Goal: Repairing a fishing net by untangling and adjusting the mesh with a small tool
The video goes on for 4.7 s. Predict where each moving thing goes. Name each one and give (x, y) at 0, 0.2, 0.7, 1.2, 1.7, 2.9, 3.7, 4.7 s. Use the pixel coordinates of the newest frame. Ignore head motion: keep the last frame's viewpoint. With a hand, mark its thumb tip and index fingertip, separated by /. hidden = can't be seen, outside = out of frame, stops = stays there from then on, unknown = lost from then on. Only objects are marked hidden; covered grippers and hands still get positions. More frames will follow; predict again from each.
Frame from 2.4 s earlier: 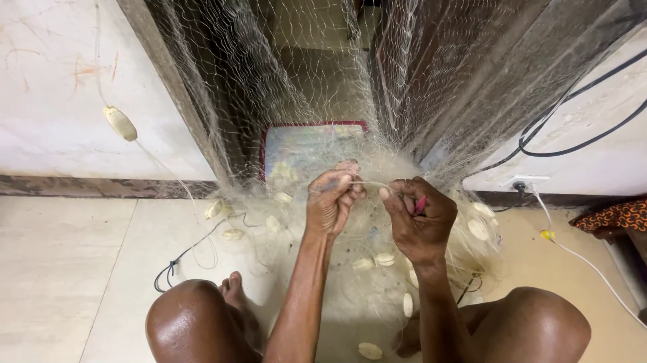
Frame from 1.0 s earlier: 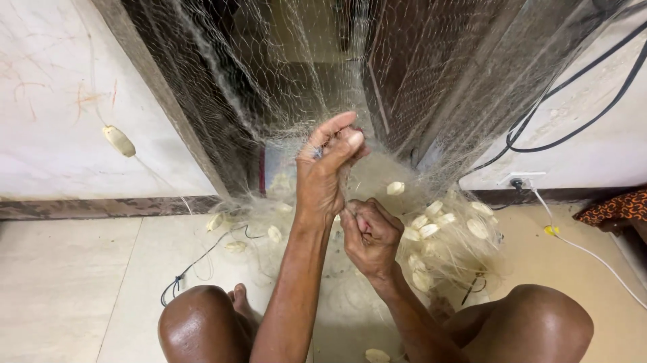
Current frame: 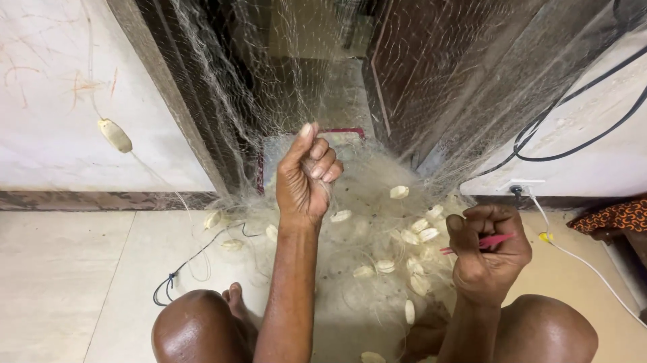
pink netting needle: (487, 242) (483, 240) (486, 241) (495, 260) (485, 255) outside (359, 325) (349, 329)
nylon fishing net with floats: (354, 156) (353, 157) (357, 160) (357, 153) (337, 157) (334, 167) (317, 172) (312, 176)
left hand: (302, 134)/(311, 129) (309, 139)/(329, 128) (302, 160)/(316, 150) (343, 142)/(350, 132) (274, 134)/(283, 132) (311, 173)/(318, 154) (301, 183)/(298, 154) (315, 195)/(307, 174)
right hand: (455, 220)/(473, 217) (453, 220)/(472, 215) (456, 219)/(474, 211) (466, 249)/(463, 235) (453, 241)/(450, 240) (364, 348)/(356, 337) (317, 354)/(304, 336) (303, 354)/(299, 343)

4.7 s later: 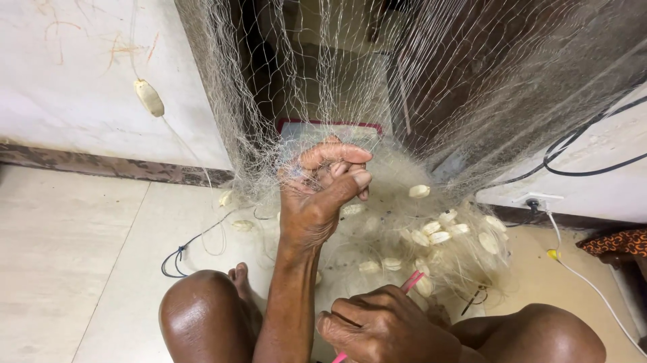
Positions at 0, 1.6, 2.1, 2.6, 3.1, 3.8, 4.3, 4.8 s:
pink netting needle: (380, 316) (491, 271) (470, 156) (416, 170) (402, 163) (405, 163) (405, 149) (441, 133)
nylon fishing net with floats: (364, 159) (370, 153) (376, 150) (377, 148) (377, 148) (380, 149) (383, 150) (386, 147)
left hand: (364, 179)/(360, 157) (363, 157)/(359, 146) (361, 154)/(358, 143) (366, 154)/(364, 145) (375, 153)/(375, 156) (378, 153)/(376, 158) (391, 156)/(390, 155) (406, 152)/(406, 145)
right hand: (332, 335)/(329, 324) (433, 260)/(435, 246) (467, 161)/(446, 120) (403, 167)/(419, 155) (402, 162)/(409, 158) (410, 164)/(418, 161) (413, 154)/(435, 134) (453, 128)/(448, 128)

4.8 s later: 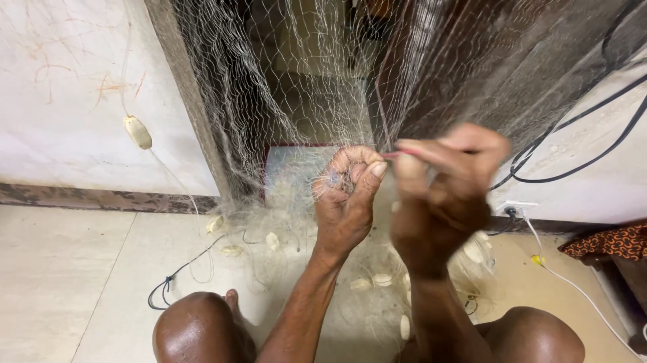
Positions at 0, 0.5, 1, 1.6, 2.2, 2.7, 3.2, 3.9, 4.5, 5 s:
pink netting needle: (406, 153) (444, 182) (451, 168) (469, 224) (538, 250) (495, 280) (394, 262) (347, 282) (369, 292) (396, 291)
left hand: (380, 170)/(380, 164) (370, 166)/(371, 161) (373, 167)/(372, 161) (367, 172)/(365, 164) (364, 173)/(364, 168) (354, 172)/(352, 166) (356, 171)/(356, 167) (359, 177)/(358, 173) (339, 177)/(345, 170) (336, 181)/(339, 167)
right hand: (417, 148)/(412, 148) (464, 172)/(460, 181) (397, 181)/(397, 181) (453, 251)/(455, 207) (590, 278)/(586, 226) (472, 283)/(457, 280) (376, 265)/(393, 280) (329, 289)/(357, 297) (348, 305)/(378, 306) (375, 304)/(401, 302)

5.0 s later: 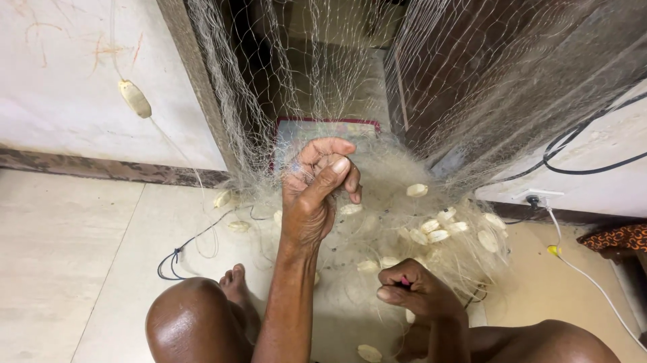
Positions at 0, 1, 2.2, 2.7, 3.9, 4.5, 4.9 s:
pink netting needle: (404, 283) (398, 291) (400, 291) (397, 292) (415, 161) (413, 161) (386, 152)
left hand: (345, 165)/(348, 150) (368, 172)/(367, 163) (354, 157)/(367, 159) (381, 173)/(386, 161) (368, 161)/(370, 154) (383, 170)/(384, 160) (386, 172)/(391, 156)
right hand: (381, 296)/(409, 295) (375, 309)/(394, 310) (374, 307)/(397, 305) (370, 307)/(392, 304) (408, 150)/(409, 157) (404, 154)/(417, 142) (382, 153)/(377, 147)

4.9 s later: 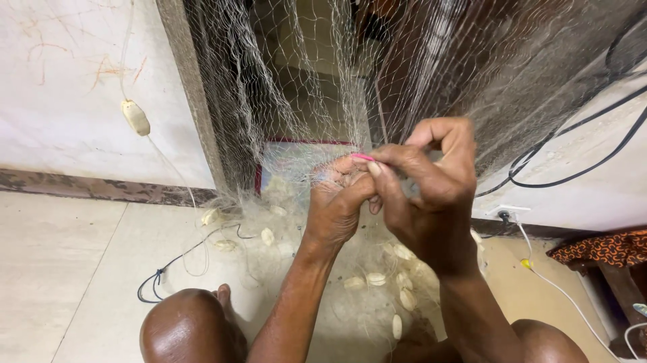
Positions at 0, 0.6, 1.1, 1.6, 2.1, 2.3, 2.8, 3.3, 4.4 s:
pink netting needle: (379, 161) (440, 164) (485, 156) (494, 143) (452, 161) (452, 163) (452, 156) (416, 175) (465, 184)
left hand: (377, 182)/(381, 168) (361, 171)/(364, 164) (353, 171)/(354, 166) (352, 170)/(354, 166) (353, 168)/(353, 163) (354, 168)/(356, 162) (357, 169)/(360, 165) (361, 174)/(366, 171) (364, 173)/(365, 168)
right hand: (376, 163)/(371, 158) (412, 167)/(403, 178) (438, 162)/(441, 170) (492, 140)/(496, 138) (401, 172)/(409, 182) (400, 175)/(404, 182) (401, 168)/(404, 171) (389, 183)/(400, 178) (407, 185)/(413, 189)

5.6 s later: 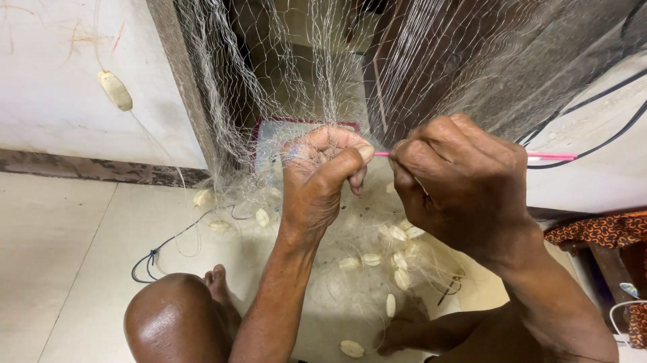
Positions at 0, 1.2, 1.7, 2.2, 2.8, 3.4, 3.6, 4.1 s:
pink netting needle: (473, 155) (442, 230) (478, 208) (581, 253) (492, 251) (394, 257) (387, 260) (398, 245)
left hand: (363, 154)/(363, 147) (356, 154)/(358, 149) (359, 151)/(361, 148) (351, 154)/(352, 156) (357, 158)/(357, 152) (357, 164)/(358, 151) (363, 159)/(360, 153) (353, 146)/(354, 145)
right hand: (401, 150)/(406, 164) (437, 245)/(431, 217) (482, 242)/(494, 192) (641, 245)/(644, 241) (468, 257)/(463, 258) (376, 270)/(402, 272) (370, 274)/(395, 276) (380, 253)/(382, 258)

